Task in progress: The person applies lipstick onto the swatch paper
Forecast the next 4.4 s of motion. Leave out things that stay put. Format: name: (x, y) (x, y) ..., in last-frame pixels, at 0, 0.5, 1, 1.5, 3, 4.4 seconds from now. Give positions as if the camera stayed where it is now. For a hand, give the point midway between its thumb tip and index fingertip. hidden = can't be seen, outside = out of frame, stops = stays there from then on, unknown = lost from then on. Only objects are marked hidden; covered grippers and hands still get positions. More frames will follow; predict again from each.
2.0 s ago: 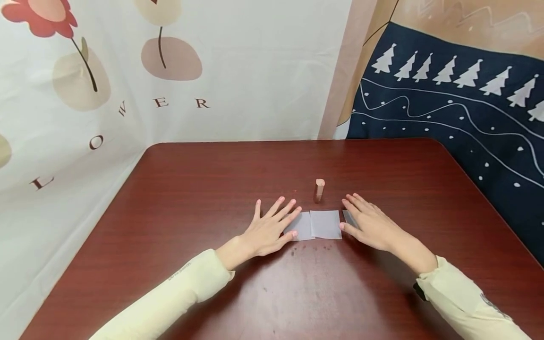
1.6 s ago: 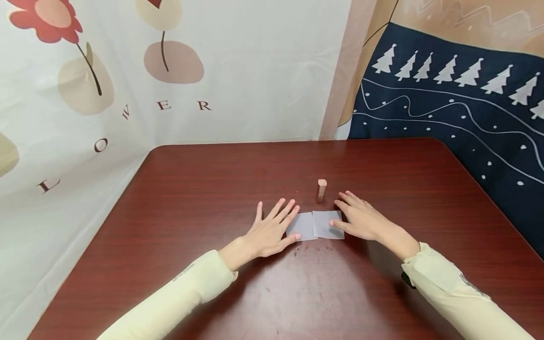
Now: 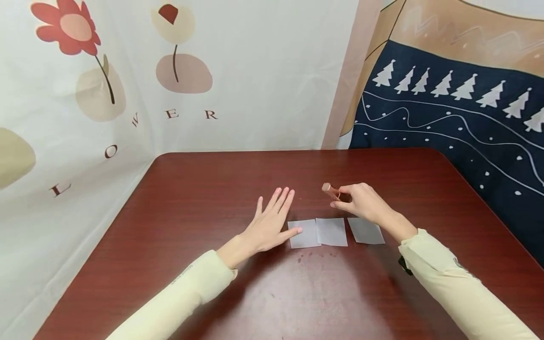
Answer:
rose-gold lipstick tube: (338, 196) (334, 213) (333, 209) (352, 198) (345, 198) (342, 202)
rose-gold lipstick cap: (329, 190) (324, 211) (322, 209) (288, 199) (297, 205) (297, 205)
left hand: (291, 210) (314, 213) (311, 210) (282, 201) (309, 195) (329, 196)
right hand: (327, 205) (326, 218) (324, 214) (348, 206) (334, 208) (338, 204)

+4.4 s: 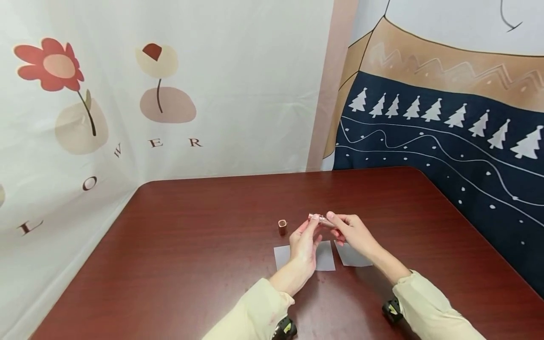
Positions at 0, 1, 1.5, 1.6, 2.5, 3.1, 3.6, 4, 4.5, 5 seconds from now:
rose-gold lipstick tube: (323, 220) (324, 222) (323, 222) (323, 222) (305, 231) (300, 237) stops
left hand: (311, 215) (310, 218) (310, 218) (310, 218) (273, 254) stops
right hand: (320, 222) (319, 223) (321, 224) (321, 224) (297, 233) (288, 238) (287, 238) (286, 240) stops

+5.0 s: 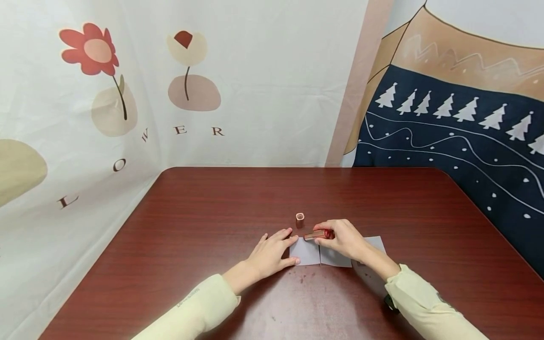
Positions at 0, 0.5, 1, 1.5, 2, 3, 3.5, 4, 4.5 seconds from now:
rose-gold lipstick tube: (318, 234) (318, 237) (319, 239) (320, 241) (319, 242) (320, 244) stops
right hand: (307, 237) (307, 239) (307, 241) (308, 243) (308, 244) (309, 246) stops

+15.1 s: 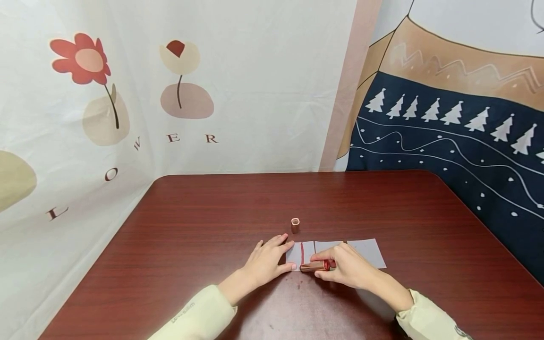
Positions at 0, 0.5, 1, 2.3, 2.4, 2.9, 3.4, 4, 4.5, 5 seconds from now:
rose-gold lipstick tube: (317, 266) (317, 266) (317, 268) (343, 239) (342, 240) (341, 239) (342, 241) stops
left hand: (286, 255) (287, 255) (287, 255) (315, 253) stops
right hand: (305, 269) (305, 269) (305, 270) (335, 242) stops

